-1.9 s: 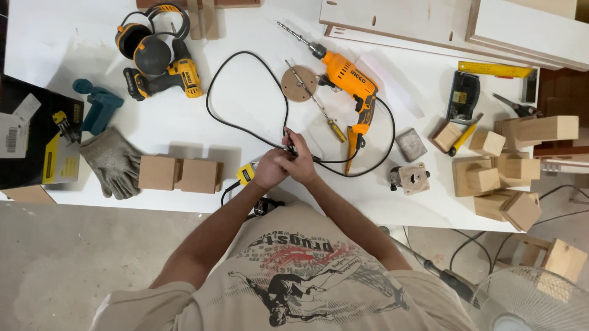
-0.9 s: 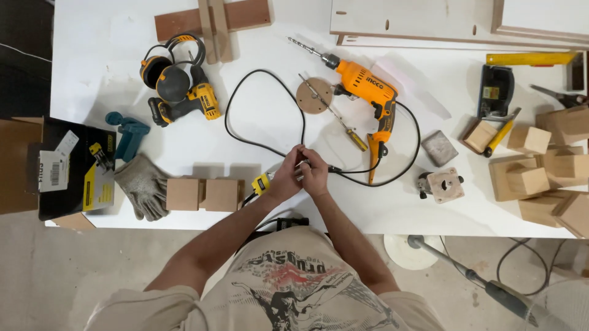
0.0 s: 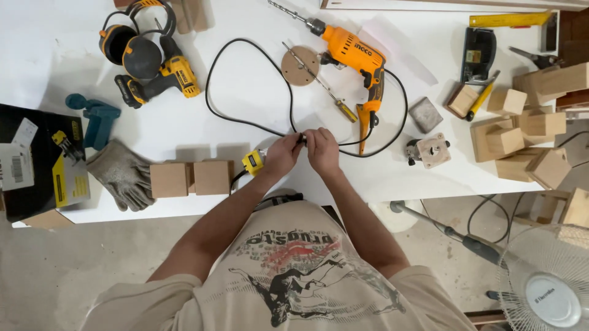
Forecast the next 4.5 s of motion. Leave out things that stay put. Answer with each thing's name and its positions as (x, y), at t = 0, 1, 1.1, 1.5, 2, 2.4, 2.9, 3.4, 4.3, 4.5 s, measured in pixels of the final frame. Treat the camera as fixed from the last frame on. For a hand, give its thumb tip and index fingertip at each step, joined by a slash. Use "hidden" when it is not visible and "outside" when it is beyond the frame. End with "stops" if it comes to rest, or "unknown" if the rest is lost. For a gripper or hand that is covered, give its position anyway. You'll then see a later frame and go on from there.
small black wrench: (300, 140) (300, 146) (298, 147) (297, 146) (296, 145) (298, 143) (303, 147) stops
orange corded drill: (355, 52) (355, 52) (355, 52) (355, 52) (355, 52) (357, 52) (356, 50) (360, 50) (390, 42) (389, 43)
right hand: (306, 131)/(305, 137) (331, 185)/(339, 181) (327, 166)/(330, 159) (312, 148)/(312, 141) (326, 117)/(330, 112) (374, 72)/(377, 64) (318, 108)/(311, 96) (368, 110)/(389, 107) (401, 88)/(403, 93) (396, 87)/(411, 83)

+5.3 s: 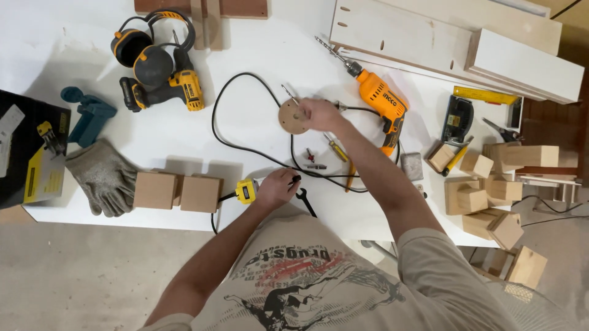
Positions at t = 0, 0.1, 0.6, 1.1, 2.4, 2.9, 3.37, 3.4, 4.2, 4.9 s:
yellow and silver trim router: (261, 188) (261, 188) (262, 188) (264, 187) (265, 194) (265, 194) (269, 192) stops
small black wrench: (294, 181) (294, 180) (294, 181) (294, 180) (292, 189) stops
round brown disc with holes: (294, 116) (295, 117) (289, 115) (351, 185) (362, 211) stops
dark metal router bit: (316, 166) (316, 166) (316, 166) (316, 166) (345, 186) (368, 202) (361, 194) (358, 192) (311, 191) (307, 190)
left hand: (299, 180)/(296, 176) (299, 181)/(296, 176) (300, 182)/(298, 174) (299, 182)/(298, 174) (298, 192)/(298, 177) (299, 193)/(298, 175) (304, 197)/(304, 181) (304, 196)/(304, 181) stops
right hand: (301, 126)/(300, 113) (294, 135)/(295, 113) (290, 131)/(292, 117) (347, 206)/(354, 189) (346, 192)/(351, 186) (362, 204)/(370, 202) (355, 195)/(360, 191) (353, 193)/(358, 188) (316, 189)/(314, 185) (310, 189)/(310, 183)

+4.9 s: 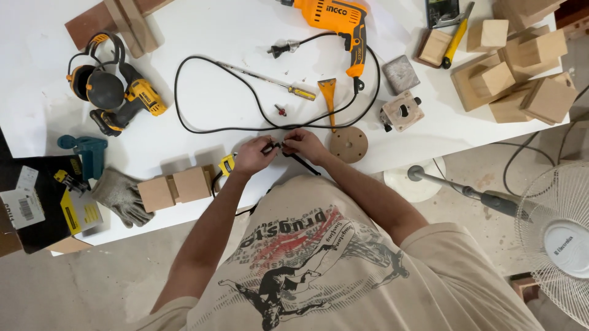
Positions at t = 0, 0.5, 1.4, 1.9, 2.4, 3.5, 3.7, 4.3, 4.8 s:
large black open-end wrench: (302, 163) (302, 163) (302, 163) (302, 163) (302, 163) (302, 163) (296, 158) (302, 164) (284, 142)
left hand: (279, 148)/(272, 142) (279, 148)/(272, 141) (278, 149)/(271, 141) (277, 149)/(269, 142) (277, 148)/(270, 142) (276, 148)/(270, 142) (273, 143)/(269, 137) stops
right hand: (285, 142)/(285, 137) (284, 143)/(284, 138) (287, 144)/(285, 134) (285, 145)/(283, 141) (284, 145)/(282, 142) (278, 147)/(281, 142) (297, 160)/(306, 152) (318, 170)/(319, 165) (289, 130)/(289, 134)

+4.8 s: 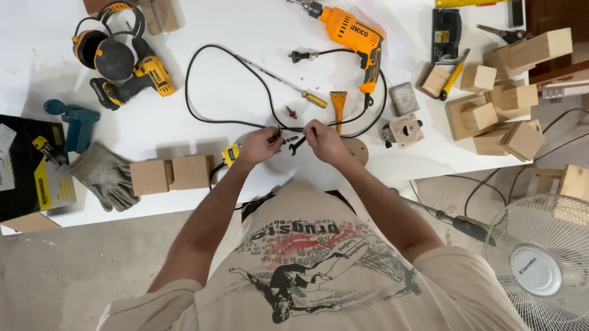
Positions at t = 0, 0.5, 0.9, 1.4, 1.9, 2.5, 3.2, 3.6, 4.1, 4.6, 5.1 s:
large black open-end wrench: (302, 141) (285, 128) (282, 136) (283, 128) (291, 142) (283, 125) (294, 140) (290, 153) (287, 157) (278, 140) (278, 128)
right hand: (306, 130)/(306, 134) (284, 111)/(285, 116) (283, 133)/(286, 132) (281, 123)/(284, 122) (290, 145)/(290, 141) (280, 112)/(283, 114) (297, 142)/(298, 141) (294, 157)/(292, 156) (289, 163)/(287, 163) (278, 129)/(281, 132) (270, 120)/(281, 130)

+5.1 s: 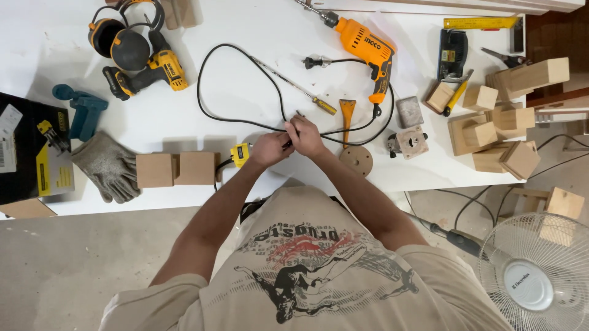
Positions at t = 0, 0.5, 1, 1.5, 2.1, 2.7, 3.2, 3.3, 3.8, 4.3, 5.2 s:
large black open-end wrench: (294, 131) (295, 133) (303, 137) (304, 153) (299, 140) (299, 128) (294, 124) (294, 124) (297, 129) (302, 141) (299, 148)
right hand: (285, 122)/(294, 133) (283, 127)/(291, 127) (300, 134)/(303, 132) (308, 146)/(305, 145) (294, 138)/(296, 129) (295, 118)/(294, 129) (290, 110)/(291, 126) (291, 110)/(291, 127) (288, 125)/(293, 125) (303, 131)/(303, 141) (296, 147)/(297, 146)

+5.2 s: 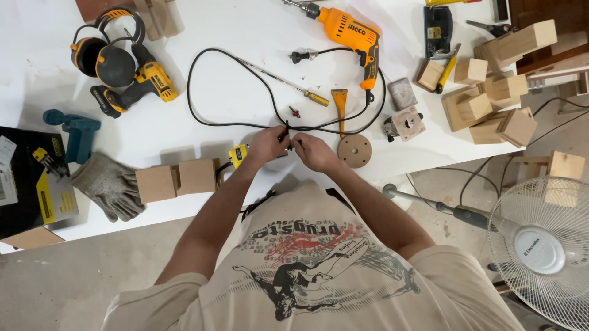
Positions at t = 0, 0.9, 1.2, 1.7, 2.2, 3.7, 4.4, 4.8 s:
yellow and silver trim router: (255, 153) (254, 152) (252, 148) (254, 148) (251, 146) (256, 150) (266, 159) (269, 158)
large black open-end wrench: (296, 143) (284, 128) hidden hidden hidden (314, 158) (311, 162) (317, 161)
small black wrench: (284, 132) (281, 134) (280, 135) (281, 131) (281, 127) (273, 112) (255, 106) (263, 104)
left hand: (291, 138)/(283, 136) (290, 146)/(281, 143) (290, 140)/(288, 124) (291, 131)/(279, 110) (289, 131)/(281, 123) (270, 112)/(268, 106) (258, 98)/(233, 85) (277, 177)/(255, 157)
right hand: (294, 142)/(294, 141) (291, 111)/(279, 111) (294, 116)/(282, 109) (293, 117)/(278, 118) (294, 116)/(280, 127) (319, 158)/(329, 156) (322, 166)/(323, 163) (346, 156)/(353, 160)

